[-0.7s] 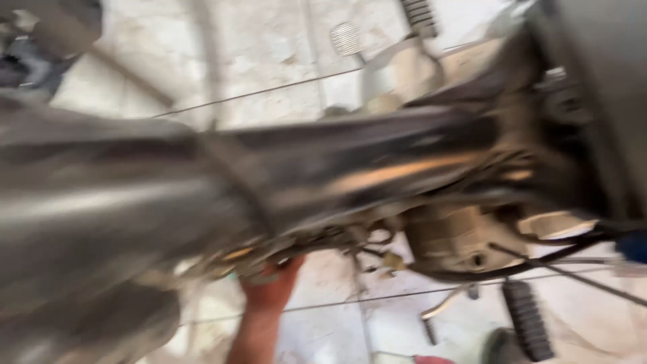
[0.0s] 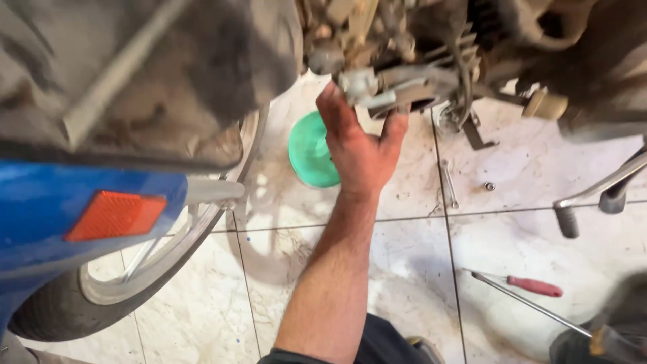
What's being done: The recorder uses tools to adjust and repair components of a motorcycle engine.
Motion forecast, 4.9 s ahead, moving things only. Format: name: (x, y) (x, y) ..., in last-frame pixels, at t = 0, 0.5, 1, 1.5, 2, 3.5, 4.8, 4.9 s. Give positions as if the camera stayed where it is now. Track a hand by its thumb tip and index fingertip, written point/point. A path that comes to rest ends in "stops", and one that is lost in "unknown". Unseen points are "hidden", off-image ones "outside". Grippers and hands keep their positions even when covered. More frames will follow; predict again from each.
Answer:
red-handled screwdriver: (514, 281) (514, 281) (514, 281) (514, 281) (514, 281) (514, 281) (401, 175) (403, 173)
black and orange screwdriver: hidden (503, 229) (436, 192) (394, 181) (401, 185) (520, 230) (539, 256) (539, 256)
left hand: (404, 116)/(346, 84) (399, 114)/(347, 78) (394, 113)/(343, 74) (393, 111)/(341, 76) (392, 112)/(340, 78) (393, 110)/(349, 89) (401, 104)/(347, 66) (401, 102)/(344, 66)

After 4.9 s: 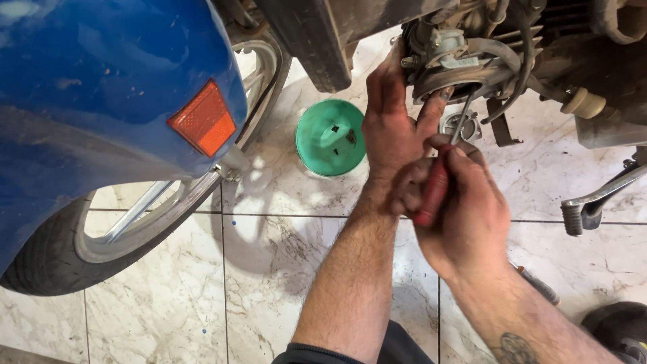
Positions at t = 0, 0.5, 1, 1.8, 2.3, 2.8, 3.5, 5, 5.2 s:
red-handled screwdriver: (444, 164) (481, 166) (497, 165) (484, 169) (468, 201) (451, 183) (447, 180) (441, 172) (445, 169)
left hand: (443, 98)/(399, 48) (440, 100)/(398, 49) (440, 101)/(403, 56) (436, 103)/(402, 66) (431, 104)/(401, 52) (431, 104)/(401, 54) (432, 109)/(404, 57) (419, 116)/(401, 103) (423, 113)/(400, 102)
right hand: (462, 157)/(439, 145) (458, 177)/(463, 174) (475, 181)/(471, 176) (465, 182)/(460, 176) (462, 195)/(431, 190) (439, 181)/(413, 174) (429, 181)/(414, 175) (421, 185)/(424, 177) (424, 185)/(425, 170)

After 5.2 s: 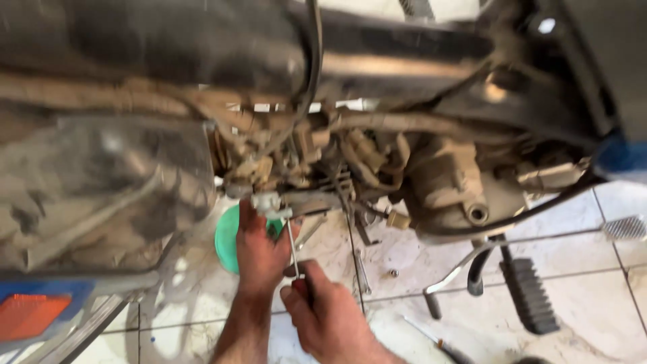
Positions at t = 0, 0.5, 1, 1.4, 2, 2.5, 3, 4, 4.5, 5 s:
red-handled screwdriver: (298, 279) (296, 274) (290, 281) (284, 277) (298, 299) (294, 301) (285, 306) (356, 358) stops
left hand: (296, 220)/(276, 213) (286, 226)/(281, 219) (283, 240)/(277, 235) (285, 232)/(264, 219) (288, 217)/(261, 202) (289, 220)/(261, 198) (290, 220)/(260, 195) (294, 216)/(249, 184) (348, 285)/(330, 253) (275, 219)/(273, 234)
right hand: (287, 294)/(293, 277) (285, 294)/(288, 276) (283, 301)/(285, 284) (274, 297)/(278, 283) (281, 299)/(291, 280) (279, 300)/(291, 280) (272, 300)/(288, 285) outside/(437, 363) outside/(476, 359) outside

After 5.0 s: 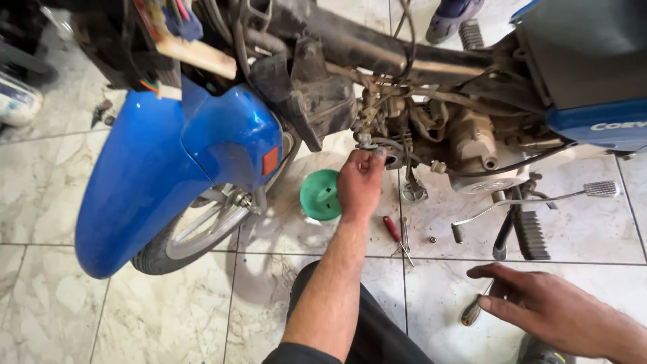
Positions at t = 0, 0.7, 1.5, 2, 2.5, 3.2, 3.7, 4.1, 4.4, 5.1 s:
black and orange screwdriver: (480, 300) (480, 300) (480, 300) (466, 312) (591, 305) (501, 244) (506, 246) (503, 243) (507, 242) (514, 243)
chrome gear shift lever: (526, 201) (526, 201) (517, 200) (528, 209) (542, 200) stops
left hand: (381, 155)/(375, 167) (397, 182)/(391, 190) (466, 230)/(456, 214) (472, 248)/(454, 232) (468, 205)/(464, 204) (497, 201)/(495, 207) stops
right hand: (480, 298)/(478, 279) (555, 331)/(552, 297) outside (452, 316)/(465, 302) (567, 317)/(584, 311) (518, 258)/(501, 251) (529, 270)/(518, 256) (546, 279)/(515, 258) (549, 286)/(514, 262) (540, 282)/(533, 261)

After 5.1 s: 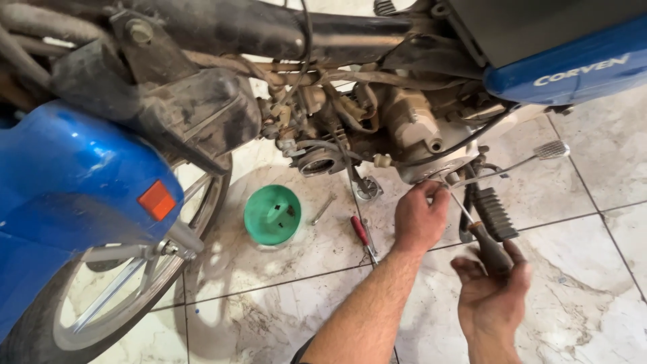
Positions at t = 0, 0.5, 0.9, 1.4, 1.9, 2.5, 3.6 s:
black and orange screwdriver: (476, 229) (470, 231) (476, 229) (475, 226) (472, 226) (475, 244) (474, 274)
left hand: (443, 188)/(446, 193) (445, 191)/(442, 193) (462, 200)/(448, 164) (469, 201)/(457, 166) (466, 197)/(455, 164) (455, 204)/(444, 168) (446, 194)/(445, 185)
right hand: (514, 264)/(501, 241) (503, 270)/(495, 246) (524, 258)/(507, 233) (516, 257)/(498, 237) (508, 258)/(493, 239) (501, 263)/(481, 243) (508, 284)/(493, 282)

